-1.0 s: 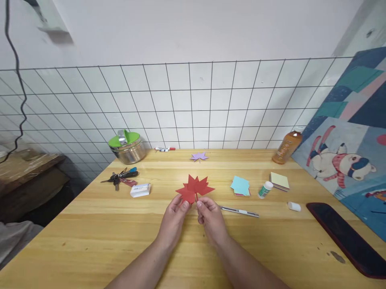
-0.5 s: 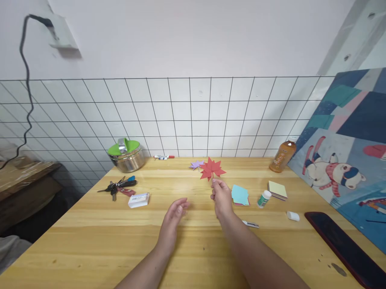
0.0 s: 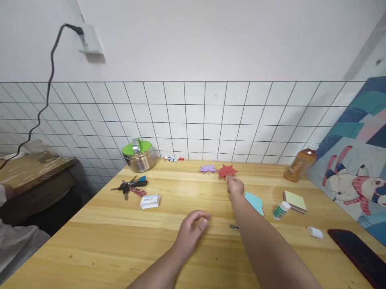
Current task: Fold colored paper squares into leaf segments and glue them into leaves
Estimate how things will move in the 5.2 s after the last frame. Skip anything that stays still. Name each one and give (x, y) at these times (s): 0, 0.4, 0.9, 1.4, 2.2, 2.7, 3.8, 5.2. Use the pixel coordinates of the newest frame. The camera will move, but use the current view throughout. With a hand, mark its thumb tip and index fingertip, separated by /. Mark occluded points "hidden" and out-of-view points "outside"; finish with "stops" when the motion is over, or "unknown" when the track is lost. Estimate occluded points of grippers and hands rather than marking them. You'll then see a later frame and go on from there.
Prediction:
light blue paper square: (255, 202) (255, 202) (255, 202) (255, 202) (255, 202) (252, 202) (215, 233) (214, 231)
left hand: (206, 219)/(210, 218) (210, 222)/(213, 222) (211, 220)/(215, 224) (212, 221)/(216, 225) (210, 218)/(212, 223) (209, 220)/(212, 224) (208, 225)/(223, 230) (215, 222)/(215, 233)

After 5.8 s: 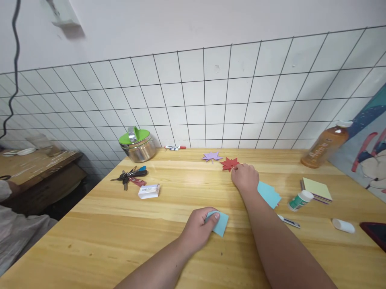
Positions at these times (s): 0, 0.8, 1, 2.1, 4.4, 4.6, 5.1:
red paper maple leaf: (230, 164) (229, 165) (223, 156) (187, 180) (219, 158) stops
left hand: (219, 213)/(221, 225) (214, 208)/(215, 199) (202, 201)/(204, 188) (190, 189)/(189, 185) (194, 192)/(202, 195) (196, 192)/(204, 197) (196, 193)/(204, 198)
right hand: (235, 169)/(236, 170) (235, 168)/(236, 171) (227, 166)/(226, 166) (198, 187)/(196, 185) (224, 162)/(223, 163) (223, 173)/(220, 165) (214, 166)/(216, 156)

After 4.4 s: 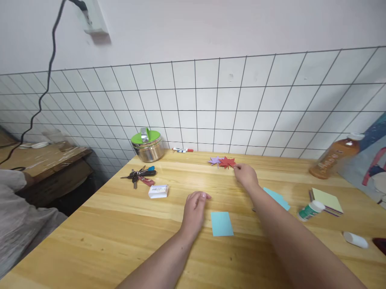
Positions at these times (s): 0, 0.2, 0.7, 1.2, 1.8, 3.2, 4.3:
light blue paper square: (222, 224) (222, 224) (222, 224) (222, 224) (221, 224) (225, 235) (239, 236)
left hand: (204, 194)/(211, 198) (206, 194)/(213, 200) (206, 195)/(213, 201) (206, 195)/(214, 203) (205, 194)/(212, 201) (220, 219)/(225, 223) (237, 239)/(236, 255)
right hand: (232, 167)/(231, 168) (232, 177)/(228, 170) (222, 170)/(224, 160) (224, 170)/(224, 165) (229, 232)/(222, 211) (241, 246)/(230, 241) (239, 233)/(236, 228)

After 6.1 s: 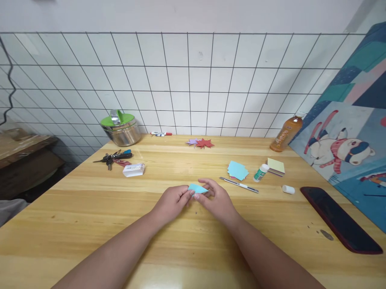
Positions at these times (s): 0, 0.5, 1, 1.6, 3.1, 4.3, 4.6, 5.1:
left hand: (194, 192)/(189, 204) (193, 191)/(189, 201) (192, 188)/(188, 199) (194, 191)/(191, 203) (194, 200)/(196, 205) (197, 197)/(193, 206) (196, 197)/(193, 207) (193, 197)/(188, 207)
right hand: (196, 195)/(197, 185) (195, 192)/(196, 195) (204, 188)/(208, 193) (198, 193)/(200, 198) (204, 195)/(209, 198) (201, 194)/(205, 197) (199, 196)/(204, 199) (208, 190)/(205, 194)

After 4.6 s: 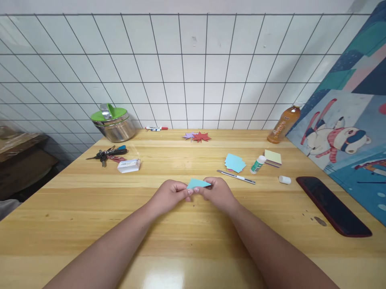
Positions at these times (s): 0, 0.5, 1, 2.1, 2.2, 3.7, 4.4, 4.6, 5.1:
light blue paper square: (198, 184) (193, 184) (195, 191) (192, 184) (192, 184) (200, 179) (197, 177) stops
left hand: (193, 190)/(190, 200) (189, 191)/(185, 200) (193, 187)/(192, 202) (192, 194)/(195, 186) (194, 195)/(196, 189) stops
right hand: (195, 189)/(201, 193) (205, 183)/(202, 187) (200, 186)/(197, 187) (197, 195)/(192, 197) (197, 193)/(194, 192) (201, 180)/(205, 183) (200, 180)/(203, 175) (193, 185)/(198, 173) (196, 182)/(200, 187)

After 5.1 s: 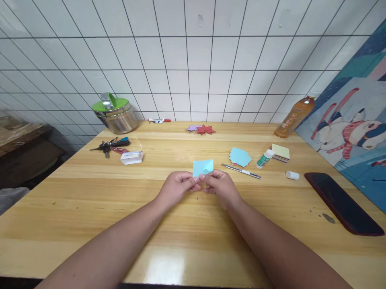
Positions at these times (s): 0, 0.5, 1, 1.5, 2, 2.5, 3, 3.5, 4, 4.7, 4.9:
light blue paper square: (203, 168) (201, 169) (203, 174) (201, 178) (200, 177) (199, 179) (198, 182) (198, 182) (199, 183) (200, 189) (200, 188)
left hand: (201, 179)/(202, 183) (198, 178)/(198, 182) (199, 181)/(198, 187) (192, 171)/(194, 175) (195, 173)/(195, 174) (193, 172)/(195, 174) (189, 170)/(193, 174) (191, 172)/(191, 175) (194, 174)/(194, 179) (196, 177)/(196, 182) (195, 178)/(196, 181)
right hand: (201, 175)/(204, 180) (208, 171)/(209, 174) (203, 180)/(206, 174) (200, 184)/(201, 179) (198, 181)/(201, 179) (205, 175)/(197, 170) (205, 179)/(193, 175) (205, 181)/(192, 178) (205, 177)/(197, 170) (198, 181)/(199, 186) (198, 181)/(198, 185)

